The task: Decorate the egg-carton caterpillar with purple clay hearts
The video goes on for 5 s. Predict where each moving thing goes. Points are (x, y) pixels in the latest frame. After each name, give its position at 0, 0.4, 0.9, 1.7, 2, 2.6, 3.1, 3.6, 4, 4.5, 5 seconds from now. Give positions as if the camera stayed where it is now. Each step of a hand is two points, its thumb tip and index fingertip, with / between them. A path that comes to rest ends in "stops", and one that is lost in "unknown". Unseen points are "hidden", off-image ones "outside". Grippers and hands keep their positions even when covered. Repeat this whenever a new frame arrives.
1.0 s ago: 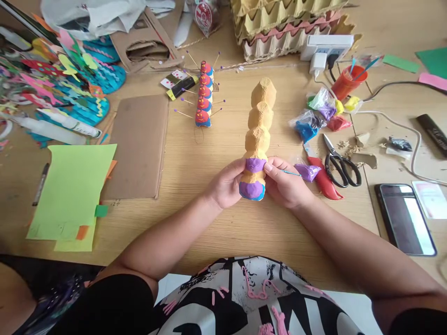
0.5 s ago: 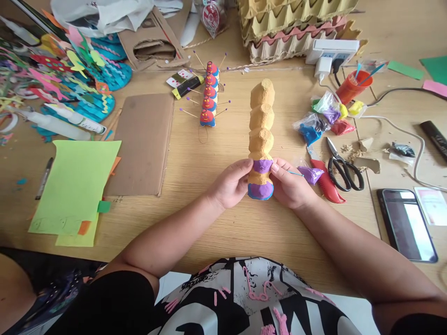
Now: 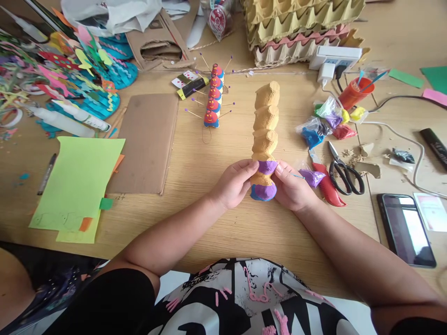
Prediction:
yellow egg-carton strip with purple and blue clay: (265, 142) (263, 144) (263, 145) (266, 144) (267, 145) (268, 145) (268, 147) (271, 149) stops
thin blue sculpting tool: (295, 175) hidden hidden (287, 169) (287, 173) (292, 176) (294, 171) (293, 173) (295, 173) (295, 174) (297, 175)
left hand: (261, 155)/(263, 168) (265, 164)/(264, 169) (265, 164)/(261, 170) (258, 156)/(265, 164) (262, 160)/(266, 167) (264, 163)/(268, 170) (261, 163)/(267, 168) (261, 161)/(269, 166) (262, 164)/(265, 172) (262, 166)/(268, 174) (263, 168)/(264, 176)
right hand: (275, 165)/(266, 170) (276, 162)/(267, 169) (274, 163)/(266, 172) (260, 174)/(267, 156) (260, 174)/(266, 161) (263, 175)/(268, 166) (265, 176)/(269, 167) (266, 176)/(269, 167) (267, 177)/(271, 166) (272, 175)/(273, 170) (275, 171)/(274, 175)

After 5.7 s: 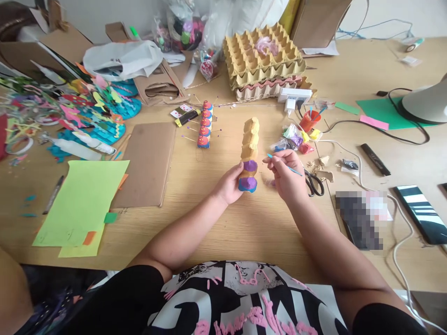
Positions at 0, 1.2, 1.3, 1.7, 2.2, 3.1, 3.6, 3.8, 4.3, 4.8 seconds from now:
thin blue sculpting tool: (285, 165) (267, 165) (267, 164) (270, 165) (270, 161) (267, 172) (270, 168) stops
left hand: (246, 158)/(252, 162) (243, 160)/(252, 163) (242, 159)/(252, 163) (245, 162)/(249, 172) (252, 169)/(253, 173) stops
right hand: (271, 156)/(277, 157) (248, 167)/(255, 167) (250, 165)/(256, 167) (252, 166)/(258, 169) (254, 159)/(261, 164) (251, 166)/(254, 170) (252, 163)/(257, 168) stops

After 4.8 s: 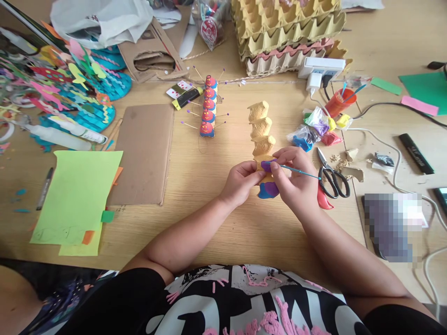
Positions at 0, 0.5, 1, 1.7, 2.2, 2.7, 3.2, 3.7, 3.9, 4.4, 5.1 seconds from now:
yellow egg-carton strip with purple and blue clay: (264, 149) (264, 148) (265, 147) (261, 149) (260, 148) (256, 150) (256, 150) (256, 150) (255, 150) (255, 151) (258, 151)
thin blue sculpting tool: (293, 170) (296, 167) (296, 170) (292, 167) (290, 166) (294, 166) (295, 164) (292, 163) (291, 162) (289, 163) (297, 155)
left hand: (270, 170)/(264, 173) (269, 169)/(267, 170) (263, 162)/(265, 171) (258, 157)/(260, 170) (257, 158)/(261, 172) (254, 153)/(261, 162) stops
right hand: (272, 162)/(277, 168) (273, 161)/(278, 166) (273, 162)/(278, 168) (270, 168)/(274, 171) (267, 169)/(273, 170) (267, 168)/(276, 170) (267, 165)/(275, 168) (266, 165)/(274, 167) (267, 165)/(276, 167) (266, 166)/(274, 167) (278, 154)/(283, 157)

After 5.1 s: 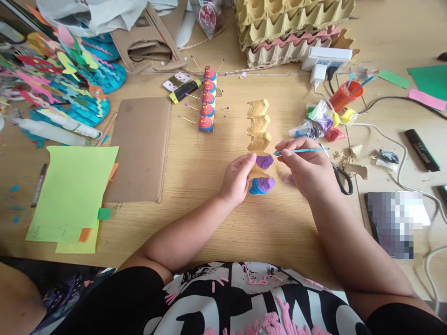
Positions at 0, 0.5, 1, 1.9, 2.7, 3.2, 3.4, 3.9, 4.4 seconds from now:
yellow egg-carton strip with purple and blue clay: (260, 147) (264, 149) (264, 144) (267, 150) (269, 150) (269, 148) (267, 148) (261, 146) (261, 147)
thin blue sculpting tool: (301, 151) (294, 157) (295, 153) (292, 173) (293, 172) (290, 178) (305, 170) (310, 163) (306, 167)
left hand: (258, 149)/(262, 161) (261, 157)/(265, 169) (260, 155)/(265, 165) (267, 159)/(267, 174) (269, 160)/(271, 175) (269, 162)/(270, 175) (266, 159)/(267, 173) (253, 149)/(260, 154) (250, 150)/(259, 151)
right hand: (281, 149)/(286, 153) (270, 159)/(276, 160) (272, 155)/(277, 157) (267, 170)/(266, 169) (272, 167)/(271, 170) (272, 166)/(272, 173) (283, 156)/(283, 161) (284, 154)/(291, 157) (275, 154)/(287, 166)

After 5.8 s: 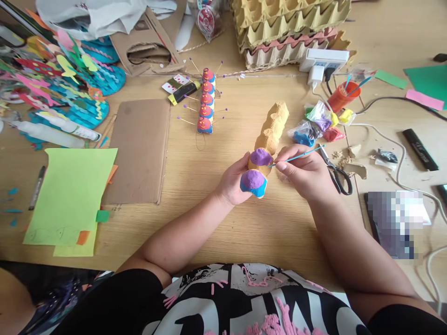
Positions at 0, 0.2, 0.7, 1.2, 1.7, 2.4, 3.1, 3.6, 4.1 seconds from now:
thin blue sculpting tool: (297, 156) (294, 158) (295, 163) (295, 158) (297, 157) (293, 159) (299, 164) (294, 165) (292, 165)
right hand: (273, 166)/(279, 165) (270, 169)/(275, 165) (271, 168)/(277, 168) (274, 166)/(278, 165) (276, 163)/(280, 163) (270, 164)/(276, 163) (269, 175)/(276, 171) (264, 172)/(272, 170) (263, 170)/(271, 170)

